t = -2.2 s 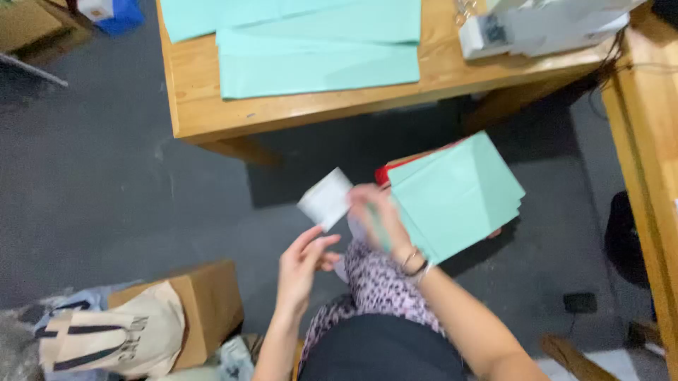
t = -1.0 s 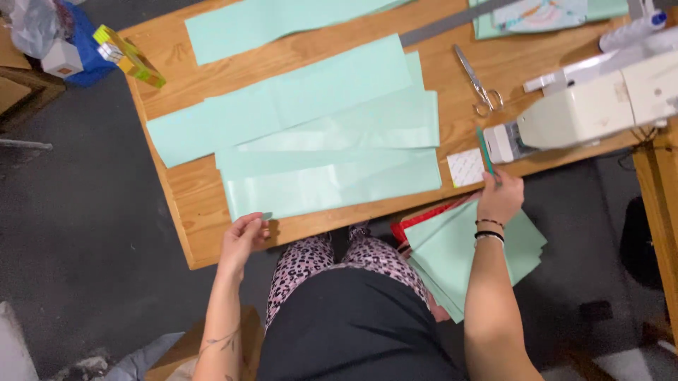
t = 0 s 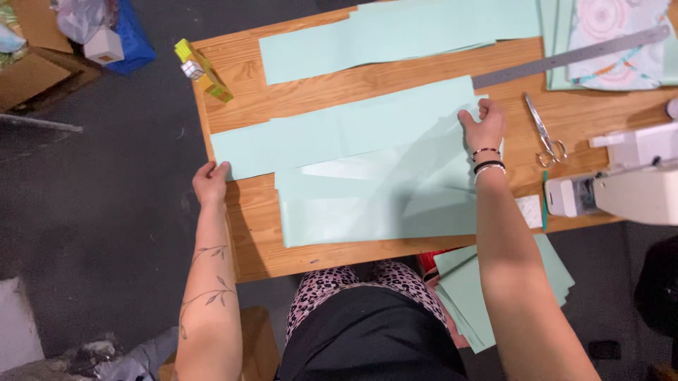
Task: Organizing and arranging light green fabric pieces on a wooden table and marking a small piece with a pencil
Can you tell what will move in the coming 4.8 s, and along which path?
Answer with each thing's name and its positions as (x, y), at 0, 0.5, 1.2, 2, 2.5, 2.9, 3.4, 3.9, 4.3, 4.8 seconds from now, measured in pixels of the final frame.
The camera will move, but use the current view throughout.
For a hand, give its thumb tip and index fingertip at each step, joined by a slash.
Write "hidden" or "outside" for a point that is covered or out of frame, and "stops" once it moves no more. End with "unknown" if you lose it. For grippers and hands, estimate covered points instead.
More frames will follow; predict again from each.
long mint green fabric strip: (344, 127) (343, 126) (365, 221) (375, 233) stops
folded mint green fabric strip: (387, 165) (387, 165) (387, 165) (390, 158) (406, 200) (371, 211) (369, 212) (375, 219) stops
left hand: (228, 160)/(213, 161) (218, 162)/(214, 153) (239, 239)/(237, 234) (340, 176)/(345, 178) (310, 187)/(340, 173) (269, 203)/(276, 190) (278, 240)/(263, 235) (330, 262)/(311, 196) (323, 256)/(339, 197) (334, 230)/(330, 197)
right hand: (462, 112)/(482, 102) (461, 109)/(478, 111) (483, 213)/(494, 205) (474, 153)/(486, 139) (515, 242)/(519, 218) (506, 223)/(512, 198) (457, 214)/(470, 193) (419, 234)/(431, 180) (418, 248)/(398, 191) (423, 218)/(418, 184)

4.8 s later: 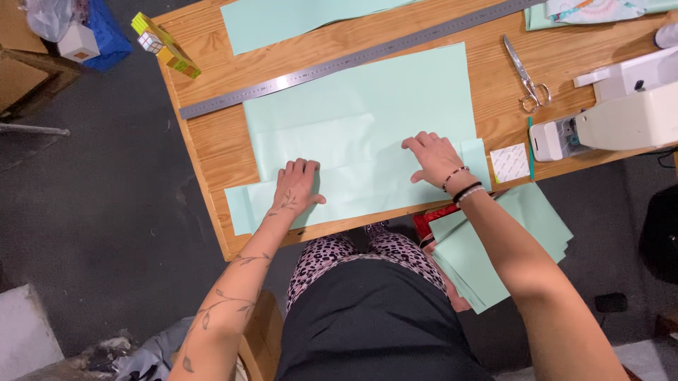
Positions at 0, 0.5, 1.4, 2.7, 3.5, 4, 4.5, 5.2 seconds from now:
long mint green fabric strip: (358, 192) (360, 192) (344, 83) (462, 76) stops
folded mint green fabric strip: (362, 186) (363, 187) (346, 83) (443, 80) stops
large mint green fabric panel: (360, 131) (360, 131) (360, 131) (365, 197) (335, 160) (338, 151) (356, 148) (345, 155)
left hand: (324, 202)/(316, 169) (321, 206)/(315, 188) (298, 93)/(284, 67) (248, 217)/(246, 218) (243, 222)/(241, 209) (262, 209)/(237, 203) (385, 172)/(381, 173) (327, 166)/(323, 157)
right hand: (412, 181)/(404, 146) (417, 180)/(409, 158) (451, 93)/(478, 72) (474, 175)/(477, 174) (465, 147)/(467, 137) (439, 144)/(447, 143) (404, 187)/(401, 183) (449, 170)/(461, 151)

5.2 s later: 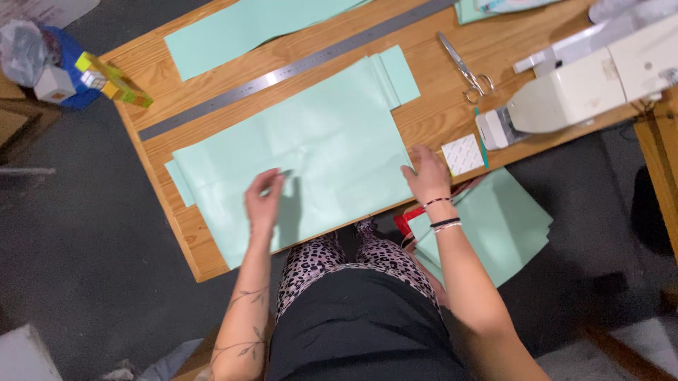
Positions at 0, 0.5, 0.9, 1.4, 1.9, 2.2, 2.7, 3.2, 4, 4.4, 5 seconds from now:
long mint green fabric strip: (400, 75) (400, 75) (389, 69) (377, 68) (251, 89) (221, 101) (284, 156) (278, 156) (267, 160) (246, 162) (246, 162)
folded mint green fabric strip: (382, 83) (382, 83) (351, 84) (311, 85) (269, 86) (246, 104) (299, 157) (297, 156) (295, 155) (297, 153) (305, 154)
large mint green fabric panel: (297, 161) (297, 161) (297, 161) (298, 164) (300, 198) stops
left hand: (281, 178)/(277, 169) (188, 201)/(177, 198) (191, 183)/(180, 184) (205, 176)/(194, 170) (159, 162)/(143, 157) (123, 175)/(104, 165) (219, 199)/(200, 197) (214, 199)/(199, 197) (201, 198)/(189, 197) (179, 215)/(168, 210) (213, 204)/(212, 199)
right hand: (403, 168)/(413, 148) (406, 100)/(428, 86) (388, 93)/(414, 70) (384, 92)/(392, 72) (391, 44)/(391, 32) (378, 53)/(385, 27) (388, 124)/(401, 112) (384, 120)/(397, 107) (392, 111)/(406, 104) (403, 108)/(410, 97) (396, 116)/(394, 97)

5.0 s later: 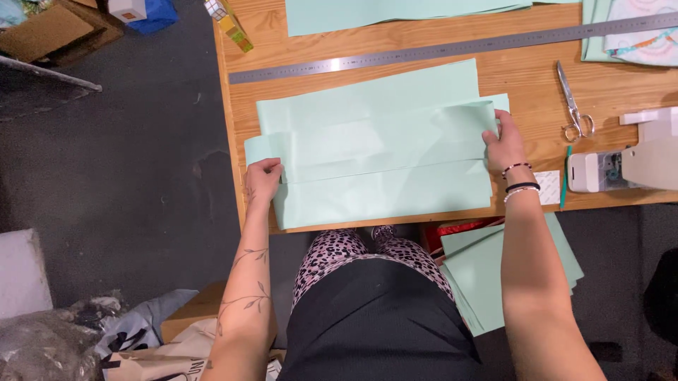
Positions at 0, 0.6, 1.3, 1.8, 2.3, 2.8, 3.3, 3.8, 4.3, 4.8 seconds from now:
folded mint green fabric strip: (383, 143) (386, 141) (401, 143) (424, 168) (412, 134) (401, 148) (403, 149) (419, 142) (416, 145) (422, 143)
left hand: (280, 166)/(278, 161) (291, 153)/(293, 160) (295, 159)/(276, 162) (370, 207)/(384, 124) (316, 173)/(286, 153) (291, 169)/(282, 155) (310, 167)/(297, 165) (321, 172)/(319, 157) (332, 162)/(326, 159) (326, 169)/(317, 169)
right hand: (486, 132)/(490, 114) (482, 124)/(489, 117) (520, 111)/(520, 105) (470, 136)/(432, 137) (537, 88)/(531, 79) (503, 128)/(519, 113) (504, 127)/(519, 114) (350, 184)/(365, 154) (355, 178)/(355, 168) (394, 167)/(397, 154)

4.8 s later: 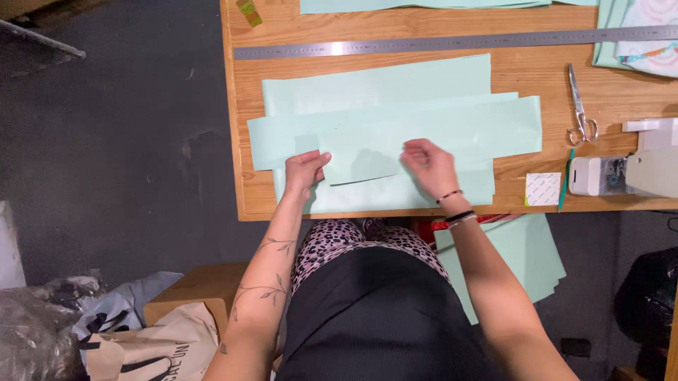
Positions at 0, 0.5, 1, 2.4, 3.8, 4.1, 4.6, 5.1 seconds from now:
folded mint green fabric strip: (429, 135) (427, 141) (334, 166) (197, 240) (365, 163) (363, 165) (384, 106) (382, 98)
left hand: (330, 156)/(319, 155) (339, 164)/(336, 154) (201, 162)/(190, 152) (268, 166)/(265, 161) (262, 172)/(254, 171) (259, 173)/(248, 167) (267, 112)/(257, 108) (271, 106)/(262, 105)
right hand: (402, 157)/(405, 145) (449, 142)/(461, 102) (422, 174)/(414, 163) outside (450, 143)/(472, 118) (463, 140)/(469, 134) (498, 79)/(506, 73) (483, 76)/(496, 66)

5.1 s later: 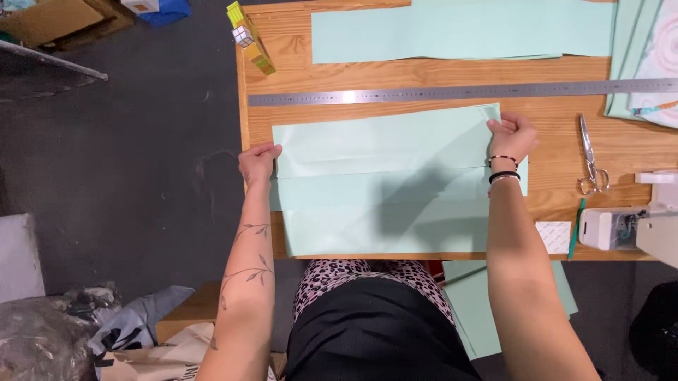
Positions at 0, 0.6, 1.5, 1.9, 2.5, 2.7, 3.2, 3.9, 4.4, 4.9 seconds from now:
long mint green fabric strip: (397, 188) (397, 188) (395, 182) (389, 187) (375, 185) (372, 180) (377, 172) stops
folded mint green fabric strip: (387, 143) (381, 180) (381, 180) (380, 183) (369, 184) (365, 180) (374, 173) stops
stack of patterned and mint fabric pieces: (648, 58) (648, 58) (648, 58) (648, 58) (648, 58) (648, 58) (648, 58) (648, 58) outside outside
left hand: (278, 147)/(270, 146) (274, 185)/(265, 182) (283, 187)/(269, 187) (291, 192)/(270, 187) (277, 185)/(263, 180) (280, 184)/(263, 178) (323, 162)/(314, 144) (449, 165)/(447, 152) (440, 123)/(424, 96) (371, 87)/(365, 79)
right hand: (489, 122)/(502, 113) (495, 154)/(498, 145) (498, 168)/(526, 165) (481, 184)/(512, 187) (465, 189)/(483, 185) (461, 186)/(481, 184) (503, 147)/(522, 141) (639, 118)/(637, 143) outside outside

